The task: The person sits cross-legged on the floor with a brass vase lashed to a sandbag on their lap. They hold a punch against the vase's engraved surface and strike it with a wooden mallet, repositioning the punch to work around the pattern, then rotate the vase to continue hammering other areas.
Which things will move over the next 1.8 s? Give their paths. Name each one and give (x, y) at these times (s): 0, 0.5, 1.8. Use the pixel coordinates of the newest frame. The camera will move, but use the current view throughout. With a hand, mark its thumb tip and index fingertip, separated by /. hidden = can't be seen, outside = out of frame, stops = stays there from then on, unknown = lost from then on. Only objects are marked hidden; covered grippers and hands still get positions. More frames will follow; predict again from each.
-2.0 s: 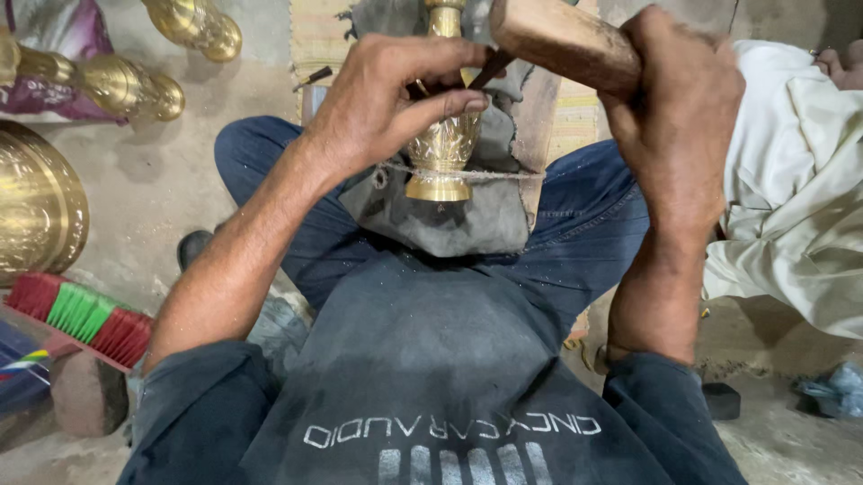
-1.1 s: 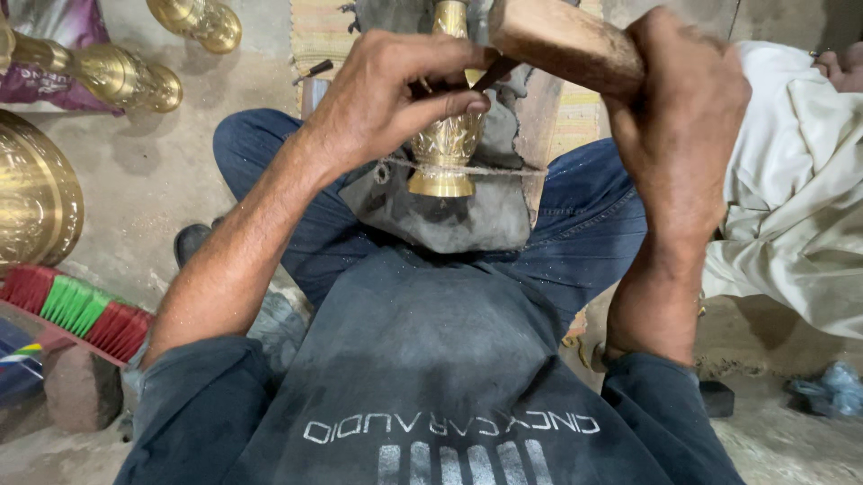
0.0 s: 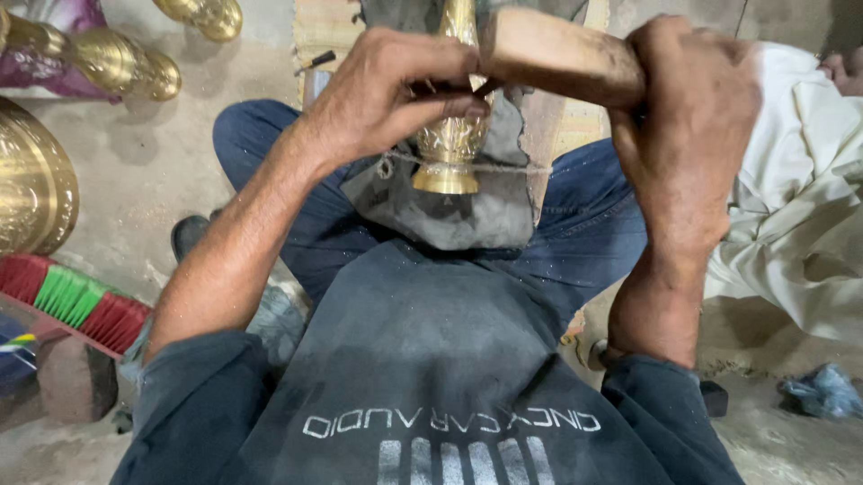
wooden block mallet: (589, 65) (603, 72) (587, 84)

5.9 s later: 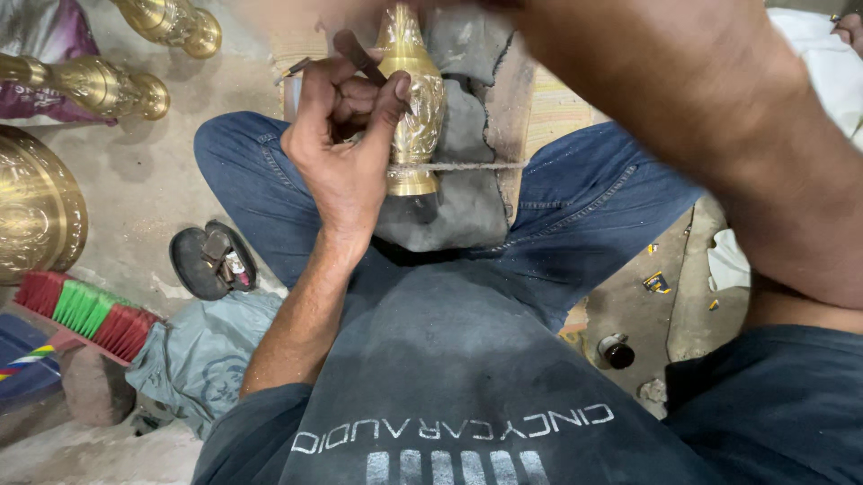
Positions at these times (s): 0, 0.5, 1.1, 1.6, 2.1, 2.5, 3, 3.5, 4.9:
dark metal punch: (368, 66) (374, 77) (375, 84) (387, 94) hidden hidden hidden hidden (328, 105)
wooden block mallet: hidden hidden (404, 15) (454, 36) (448, 59) (459, 57) (462, 65) (509, 50) (453, 41)
left hand: (399, 83)/(367, 69) (398, 88)/(366, 85) (403, 96)/(374, 95) (405, 103)/(376, 98) (409, 104)/(379, 97) (409, 115)/(385, 104) (413, 114)/(387, 103) (421, 129)/(400, 114) (356, 103)/(331, 90)

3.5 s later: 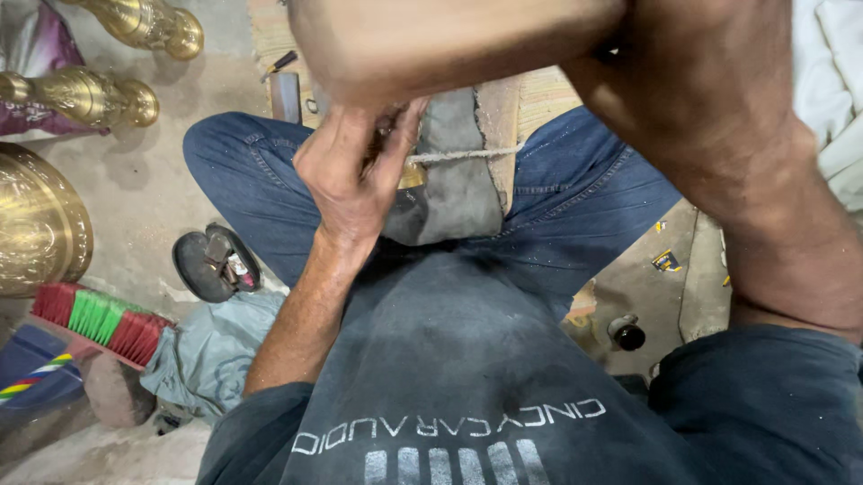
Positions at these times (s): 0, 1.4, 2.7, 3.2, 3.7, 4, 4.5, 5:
engraved brass vase: (410, 135) (387, 61) (377, 60) stops
dark metal punch: hidden (310, 102) (476, 31) (475, 56) (476, 66) (477, 62) (475, 38) (458, 21)
wooden block mallet: (492, 30) (438, 23) (549, 59) (613, 66) (629, 78) (606, 80) (566, 50) outside
left hand: (410, 119)/(385, 106) (339, 98)/(312, 86) (464, 62)/(481, 36) (464, 81)/(491, 52) (464, 92)/(488, 71) (465, 87)/(485, 63) (461, 67)/(476, 36) (454, 51)/(462, 7)
right hand: (603, 46)/(602, 30) (425, 93)/(440, 3) (523, 101)/(551, 65) (562, 85)/(592, 71) (569, 86)/(590, 85) (569, 90)/(581, 87) (558, 87)/(590, 81) (559, 45)/(580, 31)

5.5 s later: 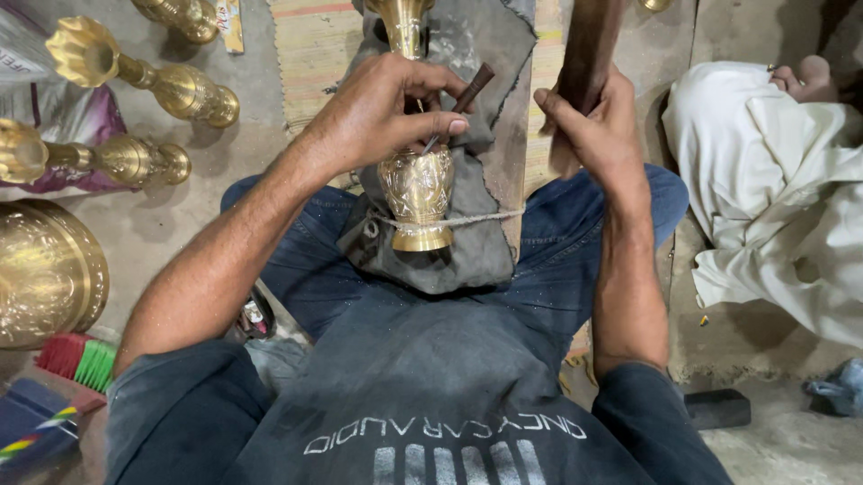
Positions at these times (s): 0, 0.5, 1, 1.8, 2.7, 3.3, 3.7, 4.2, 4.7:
dark metal punch: (461, 104) (452, 97) (451, 103) (445, 100) (442, 102) (437, 105) (437, 111) stops
wooden block mallet: (584, 70) (533, 62) (530, 53) (559, 32) (561, 34) (550, 31) (513, 43) (537, 27) (496, 65)
left hand: (460, 125)/(463, 94) (453, 119)/(455, 94) (451, 125)/(454, 101) (450, 126)/(450, 100) (446, 129)/(445, 102) (444, 132)/(443, 105) (441, 138)/(442, 111) (436, 146)/(431, 115) (437, 147)/(433, 117)
right hand: (544, 105)/(569, 92) (533, 94)/(549, 83) (530, 85)/(555, 71) (532, 77)/(546, 56) (533, 78)/(565, 65) (539, 71)/(562, 57) (533, 77)/(555, 52) (537, 83)/(553, 43) (524, 88)/(545, 52)

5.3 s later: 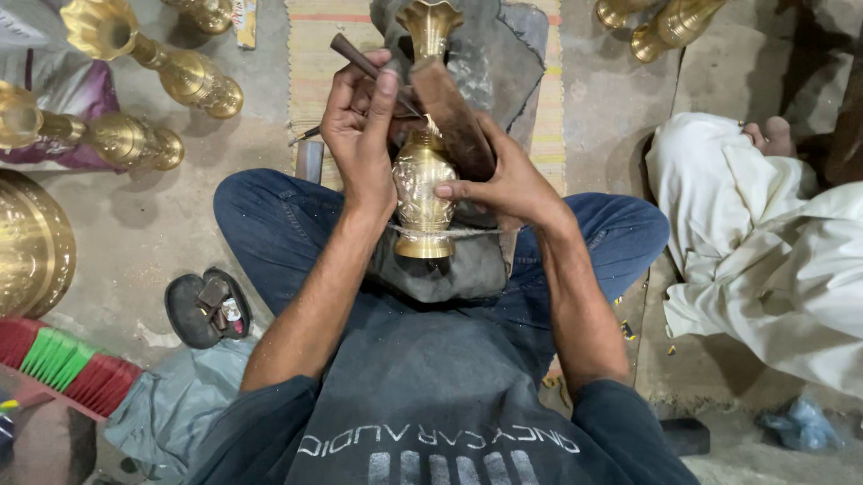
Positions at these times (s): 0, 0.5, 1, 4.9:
dark metal punch: (372, 71) (385, 120) (382, 123) (423, 122)
wooden block mallet: (456, 127) (491, 54) (398, 8) (466, 53)
left hand: (388, 85)/(385, 63) (404, 123)/(390, 108) (405, 126)/(383, 126) (439, 143)/(422, 123)
right hand: (434, 194)/(447, 107) (481, 116)/(492, 64) (464, 20)/(474, 1) (522, 60)/(530, 57)

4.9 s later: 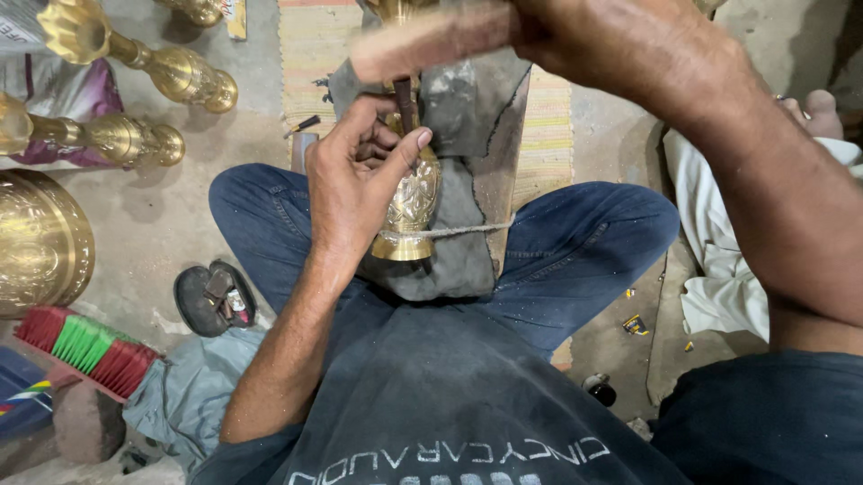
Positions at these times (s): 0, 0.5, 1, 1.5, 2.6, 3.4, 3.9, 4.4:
dark metal punch: (407, 115) (407, 119) (409, 121) (416, 136) (470, 139) (474, 153) (470, 145) (460, 127)
wooden block mallet: (456, 35) (481, 12) (481, 14) (477, 71) (567, 135) (593, 159) (632, 127) (576, 130)
left hand: (424, 135)/(407, 115) (424, 141)/(398, 125) (426, 143)/(402, 124) (431, 151)/(406, 142) (456, 164)/(479, 138) (457, 176)/(480, 149) (454, 168)/(476, 137) (448, 151)/(459, 115)
right hand: (517, 41)/(526, 36) (508, 41)/(529, 20) (521, 56)/(531, 33) (528, 67)/(529, 35) (536, 153)/(560, 145) (567, 147)/(582, 148) (567, 137)/(579, 147) (542, 138)/(568, 131)

